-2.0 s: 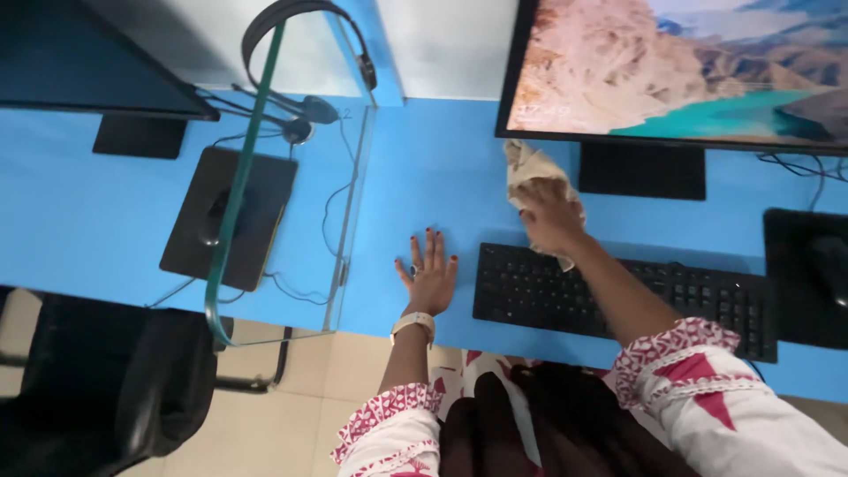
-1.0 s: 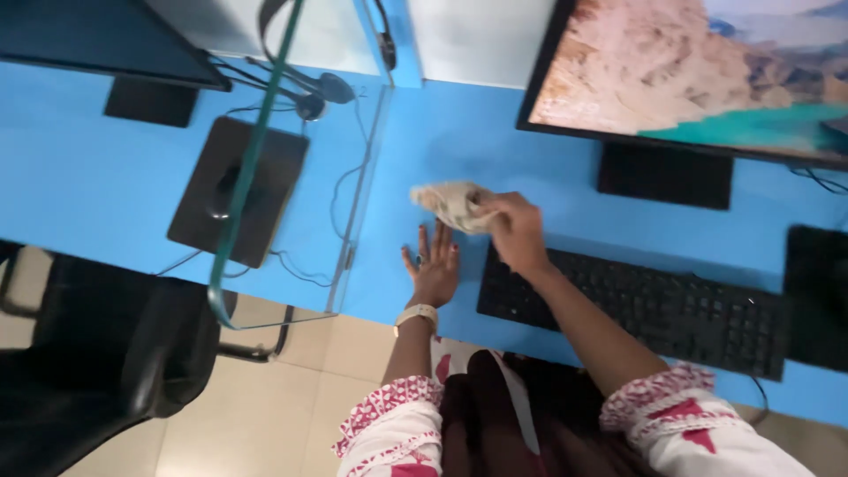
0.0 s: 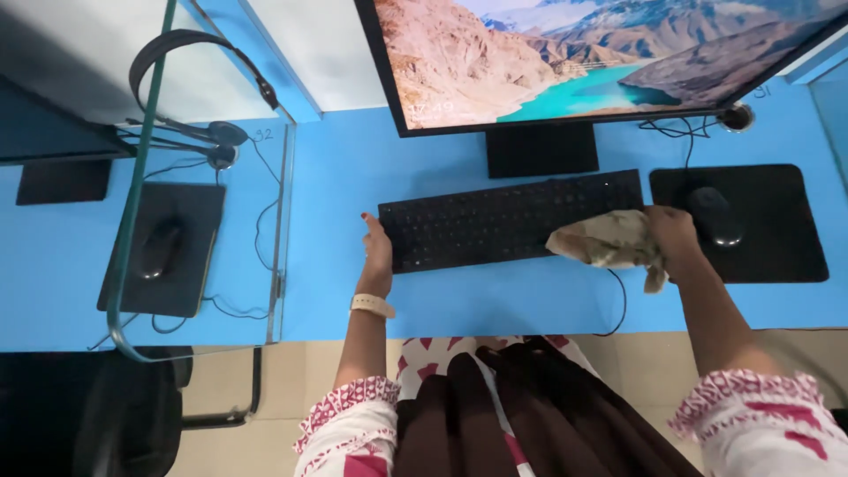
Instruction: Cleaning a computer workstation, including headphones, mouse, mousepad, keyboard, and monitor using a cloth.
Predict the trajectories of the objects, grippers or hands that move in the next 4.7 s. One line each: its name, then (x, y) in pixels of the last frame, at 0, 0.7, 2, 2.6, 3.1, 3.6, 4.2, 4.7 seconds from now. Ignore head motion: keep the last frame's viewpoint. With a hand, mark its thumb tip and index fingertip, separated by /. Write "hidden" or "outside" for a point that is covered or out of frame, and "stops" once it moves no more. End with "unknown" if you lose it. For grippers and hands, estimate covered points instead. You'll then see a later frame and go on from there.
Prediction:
cream floral cloth: (612, 241) (588, 259) (591, 372) (508, 269) (550, 278) (466, 301) (654, 264) (757, 290)
black mousepad: (739, 224) (739, 224) (739, 224) (739, 224) (739, 224) (739, 224) (739, 224) (778, 217)
left hand: (366, 214)/(376, 227) (384, 252)/(388, 242) (460, 352)/(433, 313) (452, 290)/(432, 282) (433, 315)/(422, 300) (478, 311)/(475, 298) (676, 289)/(679, 259) (771, 326)/(741, 276)
right hand: (651, 210)/(645, 216) (626, 244)/(635, 230) (588, 330)/(593, 284) (514, 305)/(511, 284) (537, 316)/(536, 282) (488, 342)/(476, 330) (623, 307)/(609, 276) (739, 333)/(719, 295)

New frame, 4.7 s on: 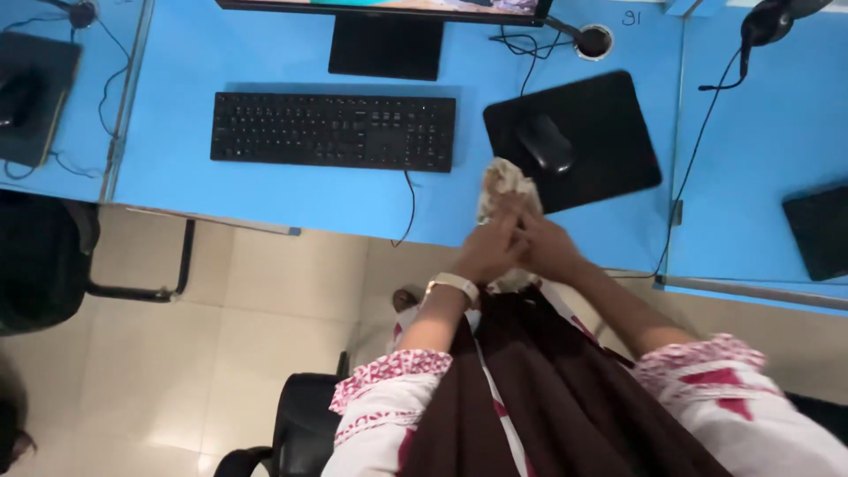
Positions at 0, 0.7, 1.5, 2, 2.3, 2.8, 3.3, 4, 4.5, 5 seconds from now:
cream floral cloth: (509, 205) (464, 201) (483, 162) (541, 84) stops
black mousepad: (574, 140) (638, 12) stops
black leather armchair: (302, 427) (302, 427) (302, 427) (302, 427) (302, 427) (302, 427) (302, 427) outside outside outside
left hand: (525, 243)/(521, 196) (465, 233)/(449, 196) (469, 234)/(471, 191) (436, 278)/(399, 240) (318, 382)/(271, 361) outside outside outside outside outside
right hand: (513, 252)/(502, 215) (480, 234)/(459, 217) (484, 228)/(480, 182) (430, 251)/(415, 207) (321, 378)/(268, 360) outside/(161, 473) outside outside outside outside

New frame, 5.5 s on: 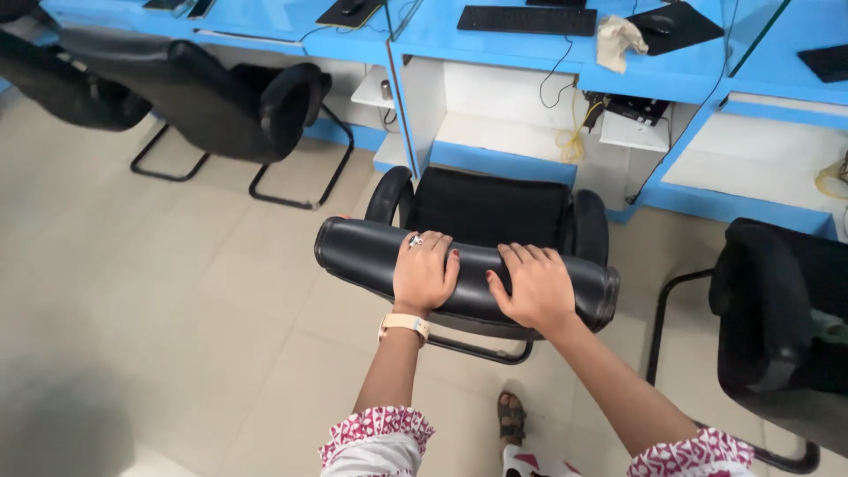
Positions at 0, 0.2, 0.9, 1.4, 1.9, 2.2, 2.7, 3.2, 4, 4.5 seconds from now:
cream floral cloth: (617, 40) (617, 40) (617, 40) (617, 40) (617, 40) (617, 40) (617, 40) (617, 40) (593, 34) outside
black leather armchair: (474, 254) (465, 244) (418, 109) (397, 101) (401, 101) (409, 109) (423, 163) stops
left hand: (455, 251)/(450, 240) (449, 226)/(442, 215) (398, 106)/(394, 97) (391, 105)/(387, 92) (414, 103)/(405, 103) (446, 121)/(443, 128) (612, 84)/(609, 53) (724, 71)/(726, 43) (603, 60)/(585, 61) outside
right hand: (492, 273)/(505, 245) (485, 243)/(497, 218) (428, 116)/(442, 96) (419, 111)/(431, 91) (427, 111)/(443, 90) (435, 107)/(445, 93) (614, 92)/(626, 67) (728, 75)/(737, 57) (651, 36)/(657, 26) outside

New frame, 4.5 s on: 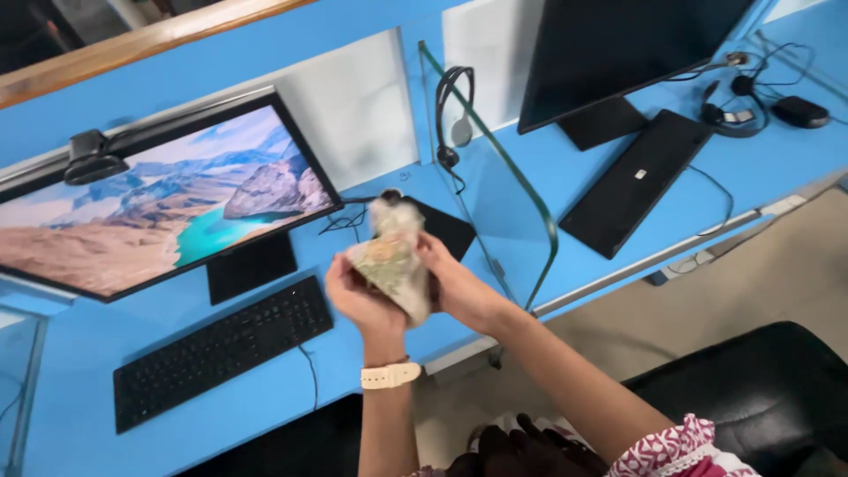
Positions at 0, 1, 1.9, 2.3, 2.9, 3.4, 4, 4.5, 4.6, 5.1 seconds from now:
cream floral cloth: (394, 261) (660, 207) (613, 173) (659, 132) stops
black leather armchair with green cushion: (742, 404) (742, 404) (742, 404) (742, 404) outside outside outside outside outside outside
left hand: (335, 262)/(355, 248) (689, 193)/(669, 180) (694, 195)/(681, 173) (835, 304)/(826, 284) (775, 413)/(754, 434) (761, 410)/(753, 424) (738, 349)/(729, 357) (682, 375)/(660, 365) (692, 338)/(670, 323) (692, 180)/(667, 155)
right hand: (422, 250)/(417, 239) (699, 206)/(702, 202) (711, 214)/(726, 200) (808, 324)/(826, 322) (818, 436)/(830, 454) (799, 408)/(820, 433) (771, 349)/(778, 365) (706, 396)/(720, 403) (703, 393)/(719, 391) (696, 206)/(718, 184)

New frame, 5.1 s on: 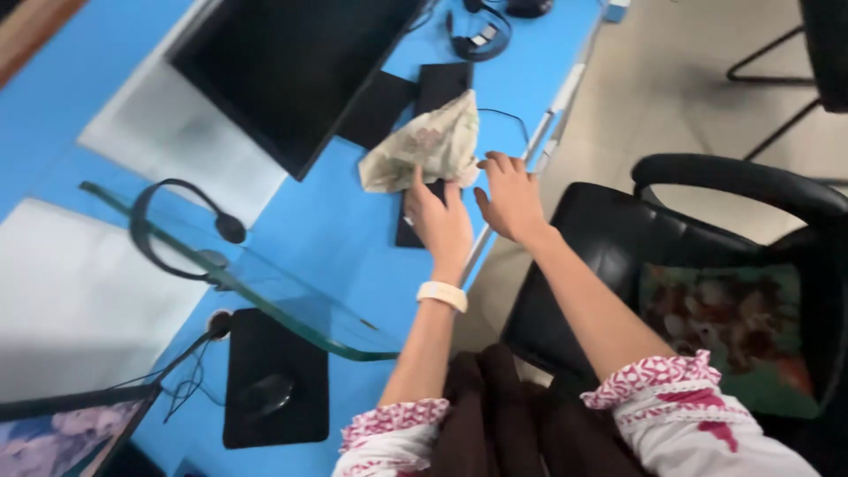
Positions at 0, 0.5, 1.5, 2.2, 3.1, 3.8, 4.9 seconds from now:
cream floral cloth: (427, 148) (403, 106) (436, 93) (456, 145) (468, 84) (496, 105) (498, 41)
left hand: (455, 181)/(418, 164) (421, 119)/(394, 116) (418, 116)/(394, 113) (446, 162)/(401, 174) (436, 179)/(402, 185) (436, 174)/(408, 175) (443, 169)/(407, 175)
right hand: (476, 192)/(480, 160) (434, 144)/(427, 114) (445, 165)/(401, 140) (455, 182)/(418, 173) (454, 116)/(438, 102) (485, 151)/(458, 138) (482, 84)/(460, 70)

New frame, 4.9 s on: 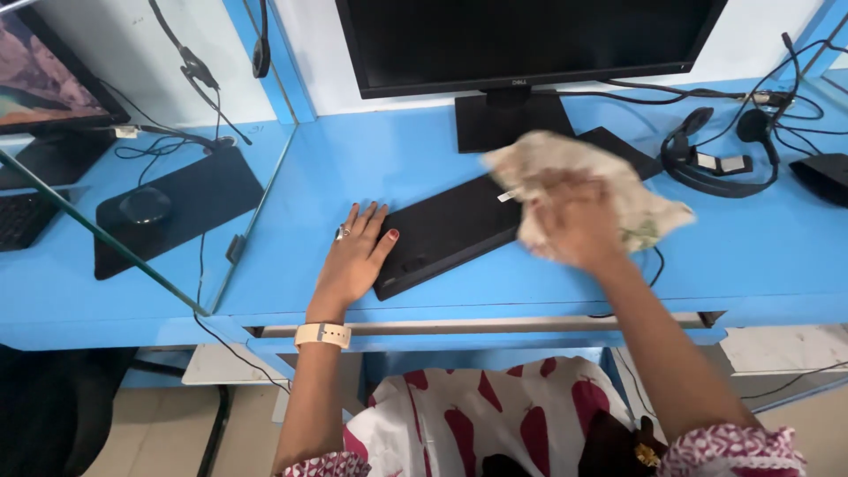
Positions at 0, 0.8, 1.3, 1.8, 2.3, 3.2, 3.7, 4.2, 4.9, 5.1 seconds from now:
cream floral cloth: (583, 196) (608, 188) (454, 231) (575, 198) (561, 194) (453, 172) (381, 166) (438, 144) (376, 199) (467, 187)
black keyboard with white sticker: (514, 212) (514, 212) (514, 212) (506, 221) (504, 225) (528, 238) (528, 238) (528, 238) (528, 238) (499, 243)
left hand: (395, 231)/(382, 206) (397, 234)/(382, 207) (376, 230)/(371, 209) (410, 282)/(398, 227) (408, 310)/(405, 255) (304, 225)/(305, 210) (327, 237)/(305, 205) (311, 234)/(294, 201) (335, 251)/(328, 221) (404, 306)/(389, 245)
right hand: (536, 219)/(536, 188) (554, 195)/(558, 174) (416, 267)/(402, 232) (530, 242)/(529, 192) (562, 245)/(541, 201) (427, 209)/(429, 188) (336, 217)/(353, 179) (405, 170)/(415, 128) (410, 228)/(405, 233) (515, 210)/(508, 211)

